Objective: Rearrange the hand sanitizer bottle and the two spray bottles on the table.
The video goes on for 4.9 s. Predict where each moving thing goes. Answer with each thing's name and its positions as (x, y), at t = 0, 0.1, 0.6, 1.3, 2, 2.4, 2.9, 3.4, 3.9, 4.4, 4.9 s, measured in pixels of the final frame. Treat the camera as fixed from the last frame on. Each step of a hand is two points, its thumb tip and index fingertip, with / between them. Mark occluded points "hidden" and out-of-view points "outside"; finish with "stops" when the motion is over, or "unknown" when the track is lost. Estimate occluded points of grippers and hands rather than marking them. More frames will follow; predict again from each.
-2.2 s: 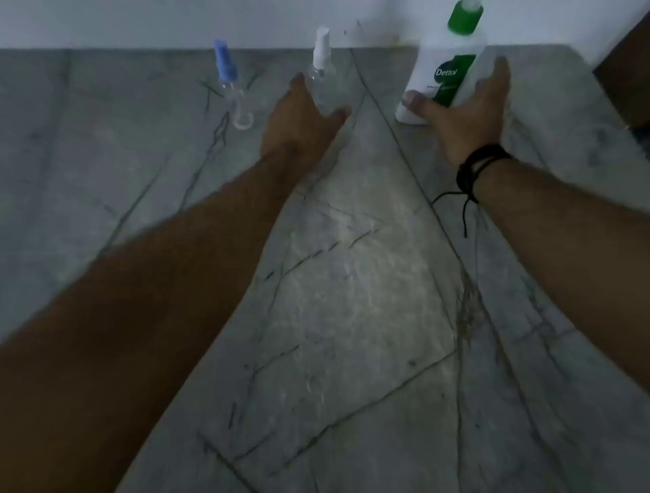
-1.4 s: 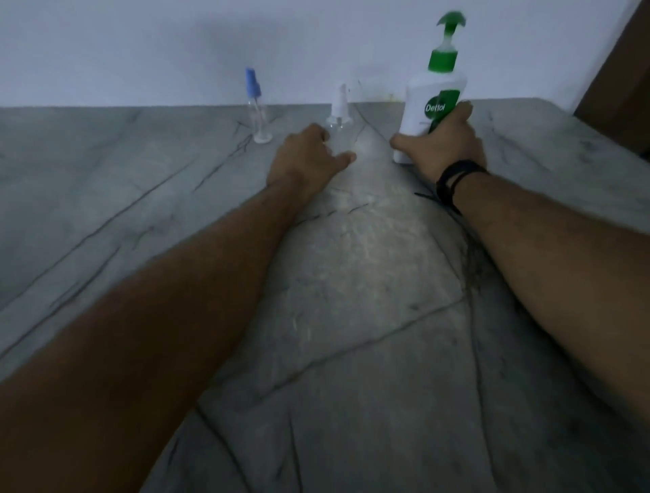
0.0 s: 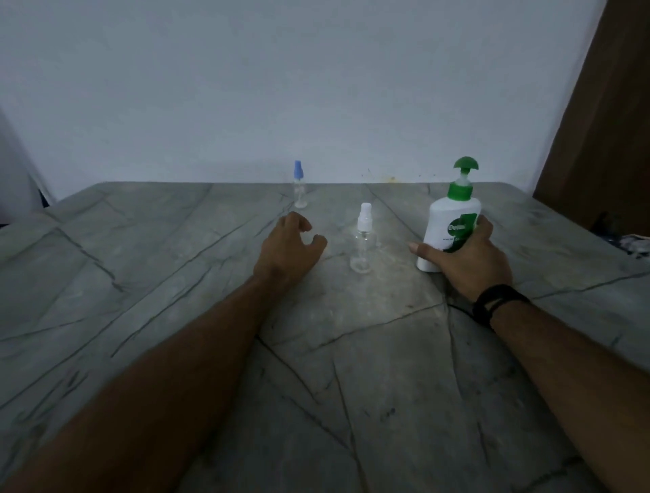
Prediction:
white spray cap with tube: (366, 217) (366, 217) (366, 217) (366, 217) (366, 217) (366, 217) (363, 212) (365, 213) (365, 211) (364, 210) (341, 172)
small spray bottle with blue cap: (300, 185) (300, 185) (300, 185) (294, 196) (278, 232) (278, 234) (284, 235) stops
left hand: (323, 235)/(309, 227) (310, 228)/(298, 220) (310, 200)/(286, 190) (305, 215)/(288, 211) (293, 253)/(269, 238) (294, 255)/(267, 237) (330, 239)/(317, 235) (357, 217)/(360, 200) (370, 216)/(357, 210) (365, 220)/(354, 197) (355, 177)/(342, 168)
right hand: (410, 246)/(470, 217) (411, 245)/(472, 213) (413, 247)/(462, 219) (411, 248)/(466, 210) (446, 216)/(480, 178) (349, 260)/(384, 210) (351, 247)/(367, 218) (354, 247)/(367, 224) (359, 243)/(365, 221) (357, 247)/(367, 220) (353, 246)/(368, 221)

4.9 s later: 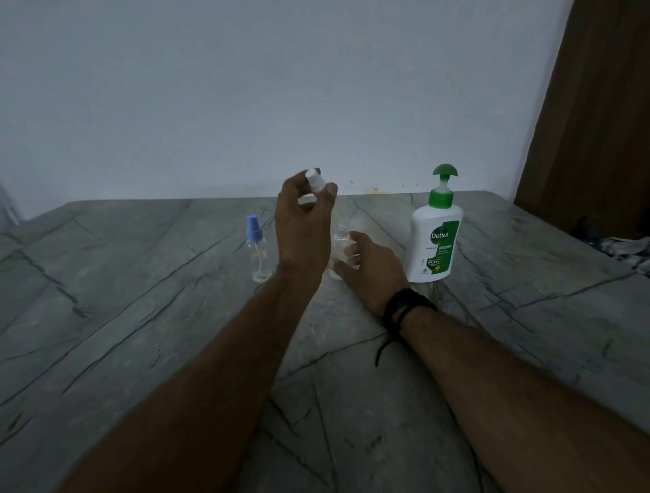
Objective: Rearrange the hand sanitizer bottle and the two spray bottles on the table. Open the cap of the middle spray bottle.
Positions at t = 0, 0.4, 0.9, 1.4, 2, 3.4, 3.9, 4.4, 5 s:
white Dettol pump bottle: (435, 235) (435, 235) (435, 235) (435, 235) (435, 235) (397, 257) (392, 265) stops
white spray cap with tube: (316, 181) (313, 231) hidden hidden hidden hidden hidden hidden hidden
left hand: (330, 185)/(316, 176) (321, 231)/(323, 220) (346, 266)/(334, 256) (346, 265)/(339, 258) (361, 263)/(339, 258) (360, 266)/(335, 255) (358, 265)/(336, 256) (360, 251)/(337, 233) (362, 255)/(341, 232)
right hand: (333, 257)/(348, 231) (329, 262)/(349, 229) (340, 255)/(347, 227) (335, 256)/(358, 218) (419, 205)/(467, 139) (368, 261)/(347, 207) (364, 274)/(341, 202) (363, 267)/(344, 212) (364, 265)/(354, 219)

